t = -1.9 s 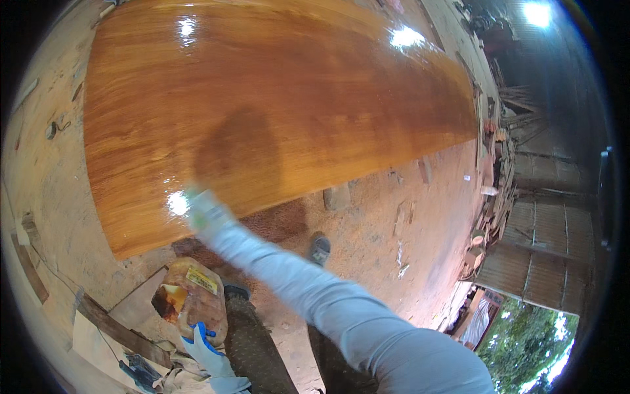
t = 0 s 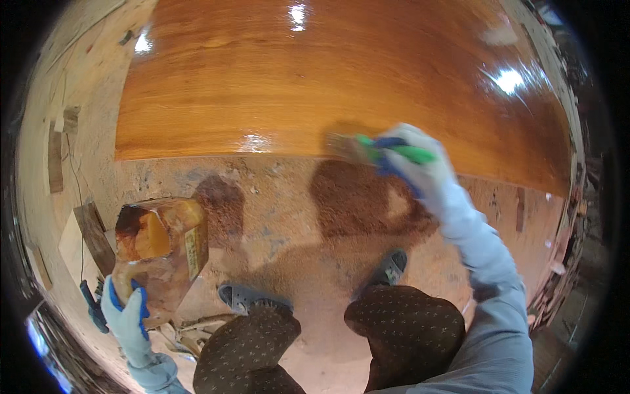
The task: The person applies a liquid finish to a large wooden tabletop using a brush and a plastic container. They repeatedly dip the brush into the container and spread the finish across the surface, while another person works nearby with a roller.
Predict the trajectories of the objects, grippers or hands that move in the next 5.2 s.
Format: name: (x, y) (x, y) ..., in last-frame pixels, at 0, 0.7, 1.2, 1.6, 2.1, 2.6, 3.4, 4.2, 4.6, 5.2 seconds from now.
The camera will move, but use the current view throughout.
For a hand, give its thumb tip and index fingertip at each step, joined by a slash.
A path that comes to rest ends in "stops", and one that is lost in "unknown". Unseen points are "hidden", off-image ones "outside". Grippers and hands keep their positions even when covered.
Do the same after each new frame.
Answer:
green-handled paintbrush: (374, 149) (99, 224) (114, 217) (126, 207) (124, 176) (215, 199) (110, 181) (149, 152) (155, 152) (176, 150)
cut-open plastic jug of finish: (160, 256) (125, 263) (121, 264) (120, 261) (122, 260) (122, 269) stops
left hand: (139, 292)/(129, 279) (106, 269)/(90, 254) (105, 259)/(94, 243) (104, 257)/(94, 243) (106, 261)/(94, 245) (107, 270)/(94, 258) (109, 273)/(94, 262) (111, 275)/(96, 264) stops
right hand: (381, 155)/(374, 148) (99, 222)/(96, 216) (118, 226)/(118, 218) (119, 192)/(120, 186) (117, 166)/(118, 160) (204, 188)/(203, 182) (119, 186)/(118, 177) (177, 180)/(173, 176) (188, 179)/(188, 177) (199, 179)/(200, 176)

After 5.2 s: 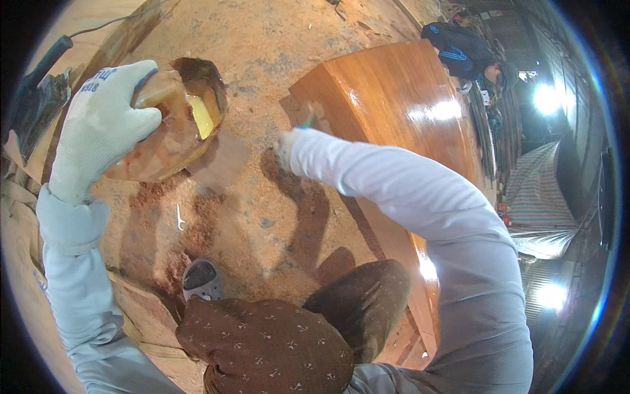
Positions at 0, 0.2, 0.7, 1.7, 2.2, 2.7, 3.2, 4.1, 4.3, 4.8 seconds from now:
green-handled paintbrush: (306, 122) (316, 135) (344, 172) (344, 148) (311, 150) (292, 73) (315, 167) (314, 174) (354, 214) (441, 280)
cut-open plastic jug of finish: (169, 123) (168, 123) (170, 127) (161, 127) (161, 121) (179, 127) (167, 122) (176, 127) (163, 120) (210, 78)
left hand: (139, 109)/(142, 64) (132, 111)/(136, 67) (132, 111)/(135, 65) (115, 111)/(119, 67) (110, 104)/(117, 58) (135, 107)/(140, 63) (125, 95)/(131, 50) (138, 100)/(145, 57) (123, 92)/(131, 49) outside
right hand: (292, 160)/(290, 158) (302, 155)/(299, 152) (325, 194)/(319, 186) (332, 188)/(333, 181) (317, 150)/(316, 139) (308, 101)/(305, 91) (327, 172)/(329, 163) (307, 186)/(309, 185) (342, 244)/(341, 240) (441, 284)/(441, 278)

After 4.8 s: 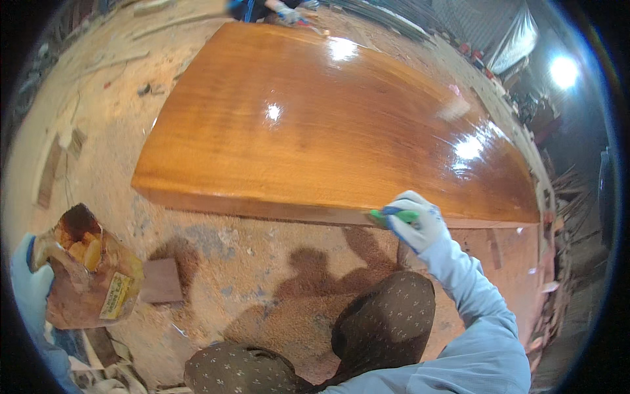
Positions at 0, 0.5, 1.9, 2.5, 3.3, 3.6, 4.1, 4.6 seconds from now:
green-handled paintbrush: (389, 217) (465, 248) (458, 284) (458, 285) (484, 224) (429, 142) (372, 123) (411, 151)
cut-open plastic jug of finish: (89, 273) (216, 60) (335, 70) (341, 74) (338, 60) (329, 47) (230, 208) (281, 272)
left hand: (40, 272)/(32, 239) outside (371, 35)/(367, 30) (375, 40)/(371, 36) (366, 11)/(362, 10) outside (146, 128)/(164, 84) (245, 283)/(241, 261)
right hand: (392, 220)/(388, 213) (472, 248)/(470, 245) (462, 284)/(460, 282) (462, 284)/(461, 283) (492, 226)/(489, 223) (435, 141)/(429, 137) (375, 128)/(372, 120) (430, 148)/(424, 148)

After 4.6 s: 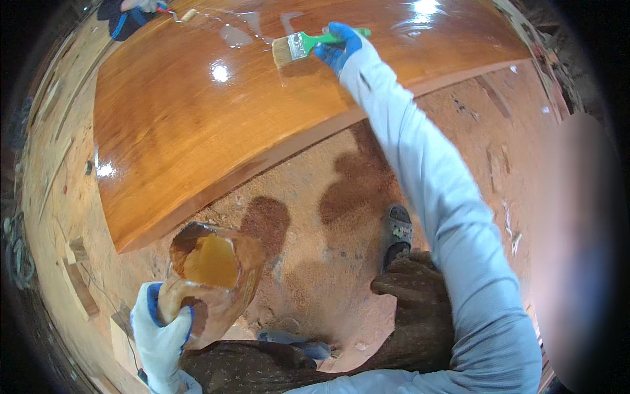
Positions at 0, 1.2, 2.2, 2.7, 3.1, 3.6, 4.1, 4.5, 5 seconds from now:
green-handled paintbrush: (313, 42) (281, 168) (214, 224) (220, 225) (299, 175) (322, 162) (308, 159) (300, 31) (335, 50)
cut-open plastic jug of finish: (210, 281) (205, 297) (191, 306) (199, 306) (188, 312) (190, 313) (201, 299) (213, 293) (221, 290)
left hand: (184, 311)/(174, 295) (183, 326)/(154, 306) (173, 330)/(161, 321) (175, 325)/(162, 315) (162, 341)/(148, 328) (170, 334)/(154, 327) (182, 328)/(156, 315) (203, 325)/(180, 310) (209, 319)/(190, 301)
right hand: (334, 27)/(328, 29) (280, 191)/(279, 192) (221, 241)/(224, 239) (223, 236)/(226, 235) (295, 184)/(296, 184) (324, 172)/(326, 170) (317, 170)/(316, 164) (303, 36)/(306, 27) (349, 45)/(343, 39)

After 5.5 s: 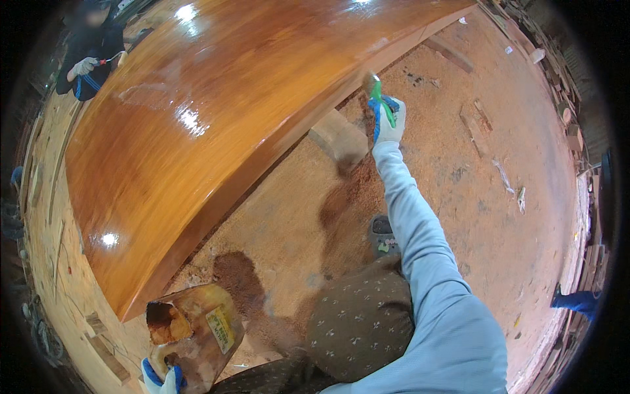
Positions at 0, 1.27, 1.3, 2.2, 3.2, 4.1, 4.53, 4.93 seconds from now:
green-handled paintbrush: (378, 97) (301, 155) (289, 170) (297, 155) (345, 106) (308, 84) (271, 35) (192, 124)
cut-open plastic jug of finish: (194, 333) (216, 329) (216, 328) (218, 330) (211, 333) hidden hidden (200, 345)
left hand: (173, 369)/(153, 355) (185, 376)/(177, 367) (187, 374)/(178, 364) (183, 374)/(175, 361) (189, 383)/(177, 366) unknown
right hand: (369, 107)/(373, 103) (315, 153)/(321, 152) (299, 166)/(305, 164) (297, 168)/(302, 165) (347, 119)/(353, 114) (304, 91)/(310, 78) (278, 53)/(278, 53) (197, 119)/(201, 111)

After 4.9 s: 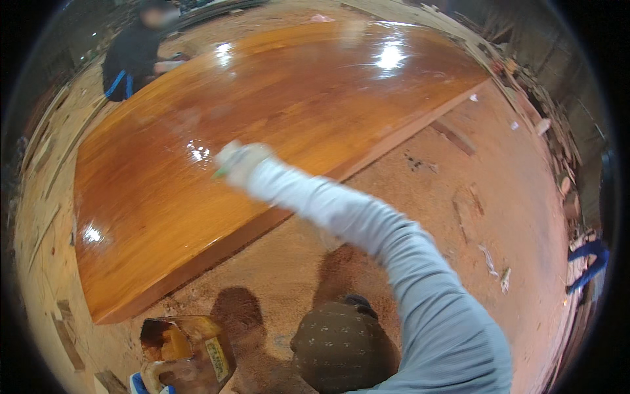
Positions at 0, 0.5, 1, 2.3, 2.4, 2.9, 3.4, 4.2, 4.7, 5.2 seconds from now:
green-handled paintbrush: (220, 171) (314, 82) (133, 128) (279, 113) (318, 108) (357, 124) (371, 132) (349, 129) (354, 130) (358, 126)
cut-open plastic jug of finish: (187, 355) (189, 365) (184, 362) (206, 294) (223, 275) (283, 255) (287, 268) (279, 284) (286, 275) (304, 269)
left hand: (168, 390)/(142, 373) outside/(147, 388) outside (206, 338)/(187, 316) (206, 330)/(188, 306) (242, 293)/(229, 263) (233, 283)/(238, 266) (226, 290)/(242, 262) (232, 291)/(247, 260) (247, 281)/(261, 255)
right hand: (226, 169)/(229, 163) (298, 75)/(301, 71) (136, 137)/(138, 133) (280, 100)/(284, 97) (313, 96)/(316, 96) (364, 107)/(366, 112) (398, 118)/(389, 126) (375, 113)/(366, 121) (382, 111)/(372, 120) (386, 110)/(376, 118)

